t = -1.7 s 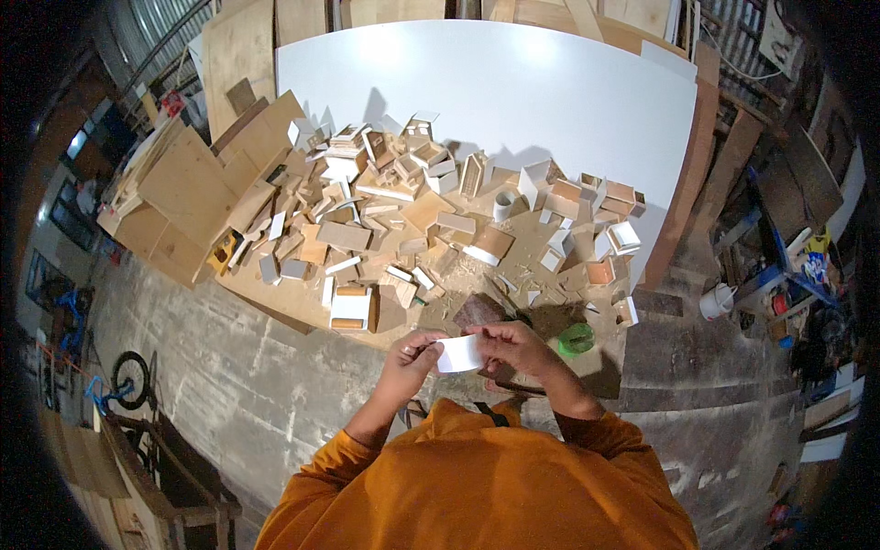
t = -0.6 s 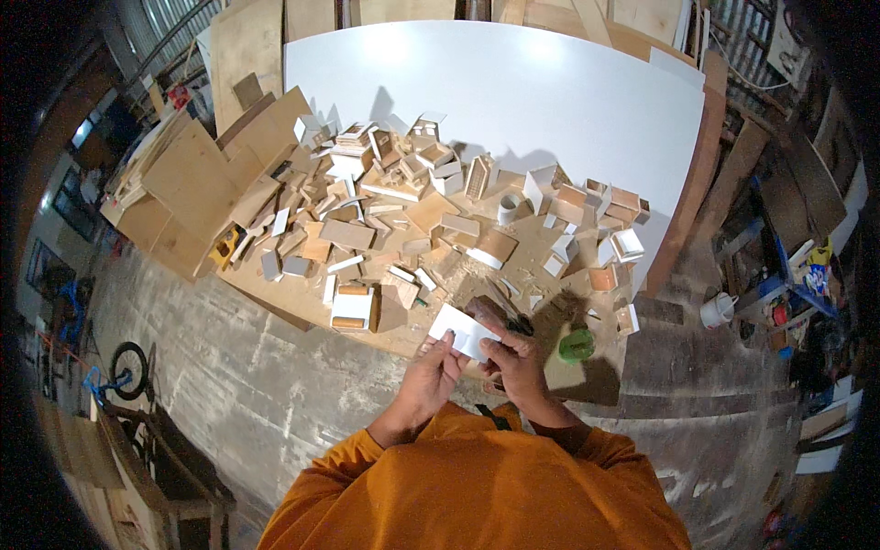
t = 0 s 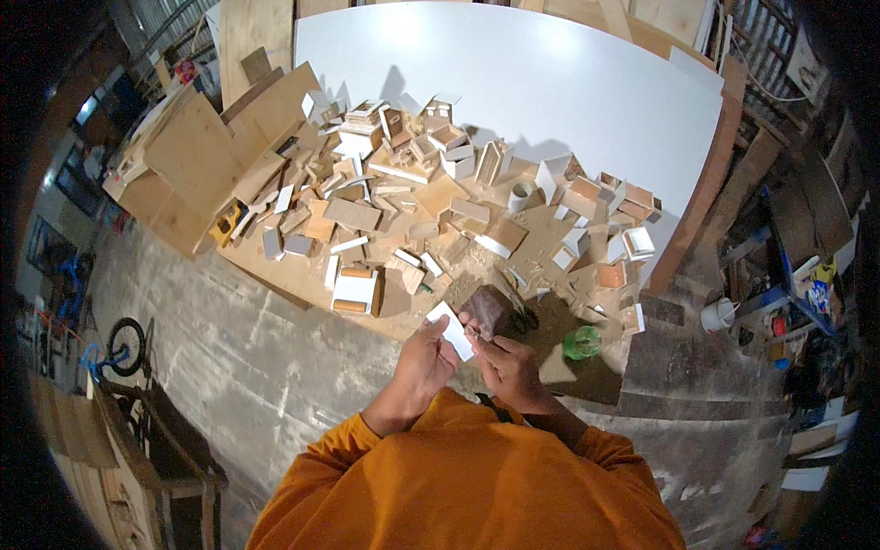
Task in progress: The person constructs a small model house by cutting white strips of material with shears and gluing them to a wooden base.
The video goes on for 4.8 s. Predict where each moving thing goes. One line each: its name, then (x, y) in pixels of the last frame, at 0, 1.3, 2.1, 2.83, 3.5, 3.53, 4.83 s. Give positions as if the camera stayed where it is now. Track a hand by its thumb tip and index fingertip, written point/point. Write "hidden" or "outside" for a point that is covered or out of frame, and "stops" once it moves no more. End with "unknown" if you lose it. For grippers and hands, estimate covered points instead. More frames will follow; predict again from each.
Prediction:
white sheet strip: (452, 330) (466, 323) (471, 326) (467, 329) (472, 331) (472, 331) (487, 344)
left hand: (442, 317)/(455, 313) (465, 319)/(477, 309) (468, 319)/(483, 315) (462, 323)/(468, 317) (458, 333)/(460, 316) (458, 334)/(459, 316) (470, 360)/(468, 336)
right hand: (482, 352)/(471, 333) (476, 350)/(482, 352) (480, 348)/(475, 352) (486, 336)/(479, 343) (491, 336)/(489, 322) (491, 337)/(489, 321) (502, 350)/(497, 331)

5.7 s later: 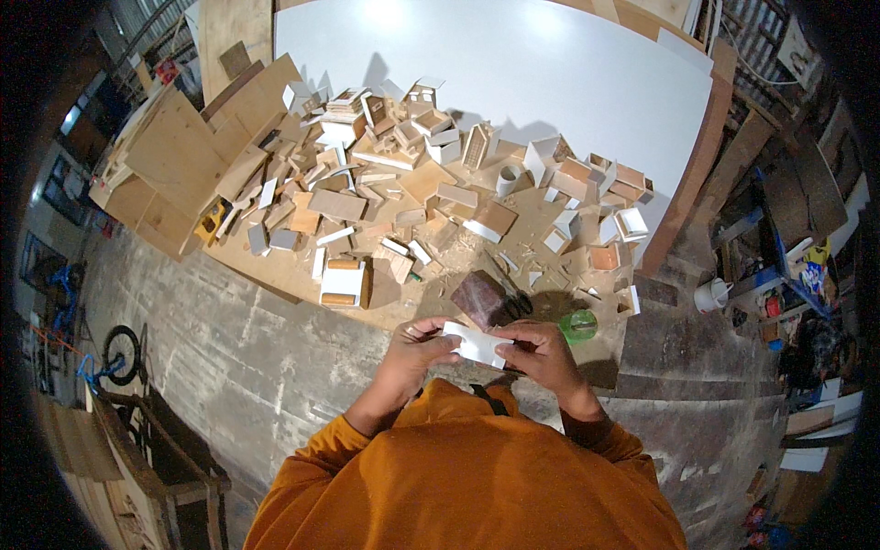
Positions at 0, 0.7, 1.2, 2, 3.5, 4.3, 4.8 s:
left hand: (453, 337)/(456, 324) (455, 337)/(464, 328) (455, 344)/(460, 334) (449, 345)/(454, 328) (462, 352)/(457, 340) (463, 346)/(462, 336) (466, 349)/(472, 331)
right hand: (501, 350)/(492, 336) (499, 344)/(497, 313) (501, 343)/(499, 330) (491, 370)/(496, 330) (502, 352)/(499, 344) (488, 358)/(490, 349) (494, 350)/(496, 349)

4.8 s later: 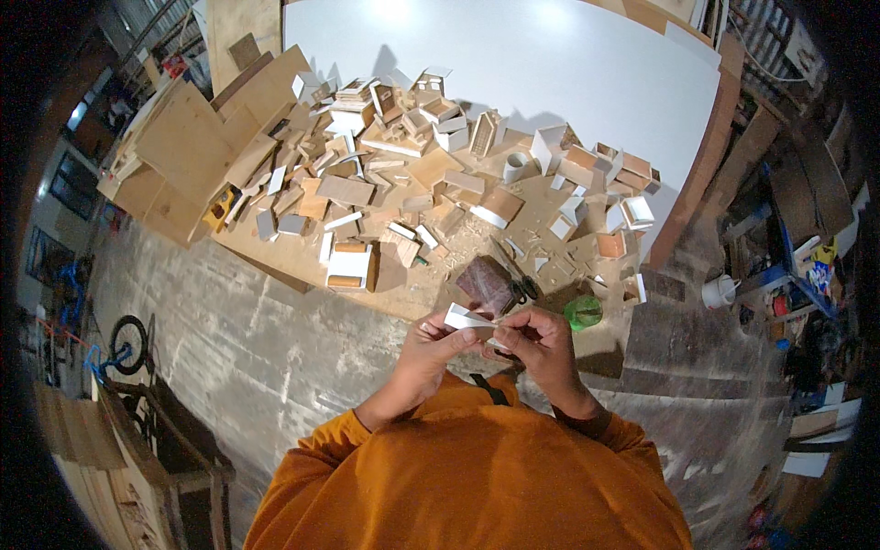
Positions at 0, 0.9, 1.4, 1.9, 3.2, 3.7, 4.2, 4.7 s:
white sheet strip: (469, 320) (466, 320) (472, 321) (472, 331) (463, 328) (426, 328) (420, 325) (433, 325)
left hand: (470, 329)/(477, 312) (469, 324)/(474, 325) (465, 315)/(471, 315) (461, 326)/(466, 325) (462, 329)/(466, 331) (424, 330)/(429, 328) (411, 324)/(418, 326) (410, 319)/(427, 329)
right hand: (497, 330)/(500, 330) (495, 334)/(498, 337) (488, 344)/(498, 342) (488, 351)/(499, 351) (458, 349)/(478, 347) (439, 347)/(455, 351) (442, 341)/(458, 336) (454, 345)/(458, 335)

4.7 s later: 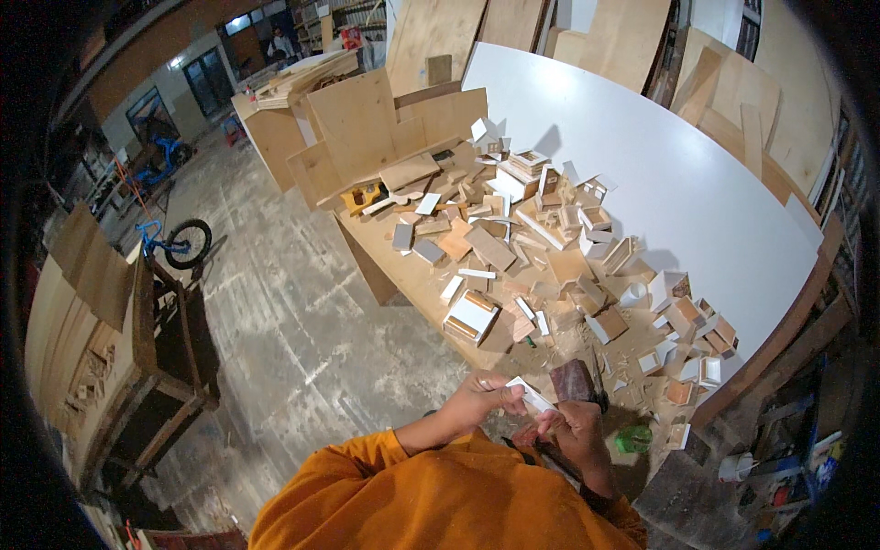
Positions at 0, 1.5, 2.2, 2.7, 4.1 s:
white sheet strip: (531, 399) (528, 392) (535, 407) (511, 410) (545, 364)
black-handled shears: (597, 388) (597, 388) (597, 388) (597, 388) (561, 439)
left hand: (517, 386)/(524, 400) (533, 390)/(535, 388) (530, 403)/(534, 398) (511, 410)/(517, 404) (543, 360)/(547, 358)
right hand: (540, 422)/(544, 415) (549, 409)/(556, 398) (549, 400)/(541, 403) (532, 405)/(531, 402) (551, 469)/(554, 452)

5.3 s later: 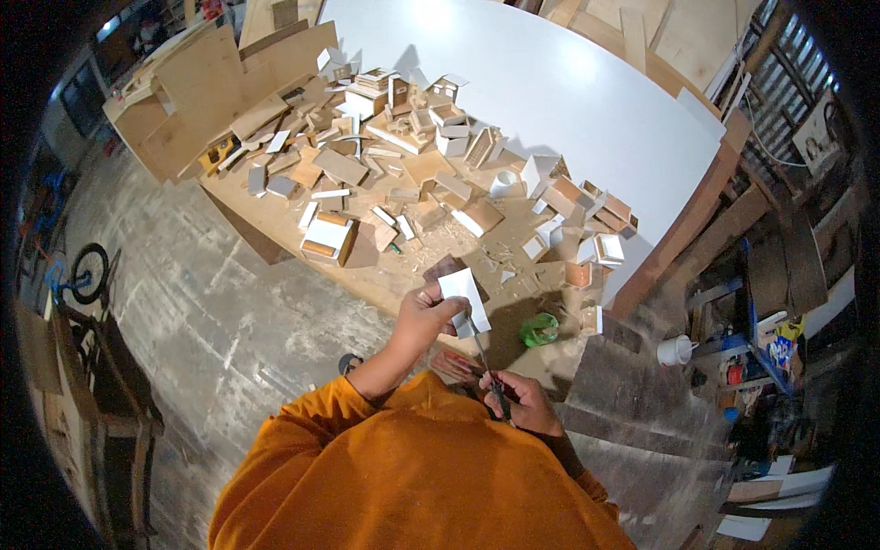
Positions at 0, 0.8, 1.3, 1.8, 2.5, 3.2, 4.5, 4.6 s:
white sheet strip: (462, 301) (471, 287) (468, 290) (452, 286) (442, 291) (442, 290) (446, 288) (445, 284)
black-handled shears: (490, 374) (476, 366) (461, 364) (436, 363) (424, 355) (423, 354) (479, 330) (482, 326)
narrow white strip: hidden (487, 299) (488, 306) (475, 304) (469, 308) (470, 308) (473, 220) (473, 220)
left hand: (460, 300)/(466, 296) (469, 290)/(470, 304) (468, 293)/(468, 307) (451, 290)/(453, 303) (440, 293)/(440, 305) (440, 295)/(441, 307) (446, 286)/(448, 297) (444, 285)/(446, 295)
right hand: (485, 397)/(484, 387) (464, 392)/(468, 371) (441, 387)/(451, 368) (417, 378)/(429, 362) (402, 367)/(416, 351) (404, 358)/(418, 345) (465, 334)/(477, 325) (470, 334)/(483, 325)

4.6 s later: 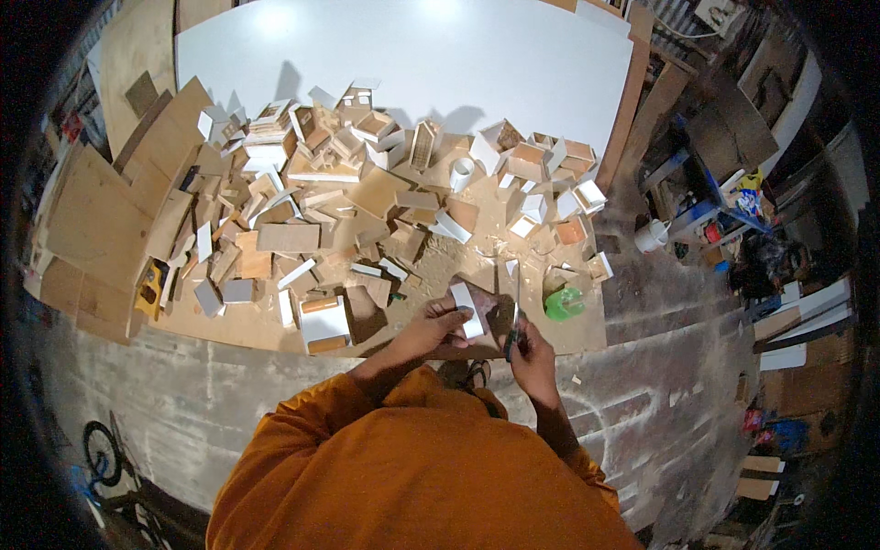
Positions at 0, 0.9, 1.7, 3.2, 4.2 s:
white sheet strip: (466, 309) (477, 318) (428, 335) (411, 368) (420, 387)
black-handled shears: (514, 327) (504, 276) stops
left hand: (467, 312)/(472, 319) (480, 338)/(486, 334) (424, 355)/(420, 356) (396, 381)/(393, 364) (420, 410)/(416, 414)
right hand: (507, 339)/(514, 324) (484, 318)/(483, 305) (436, 324)/(439, 313) (432, 371)/(424, 354) (421, 369)/(419, 362)

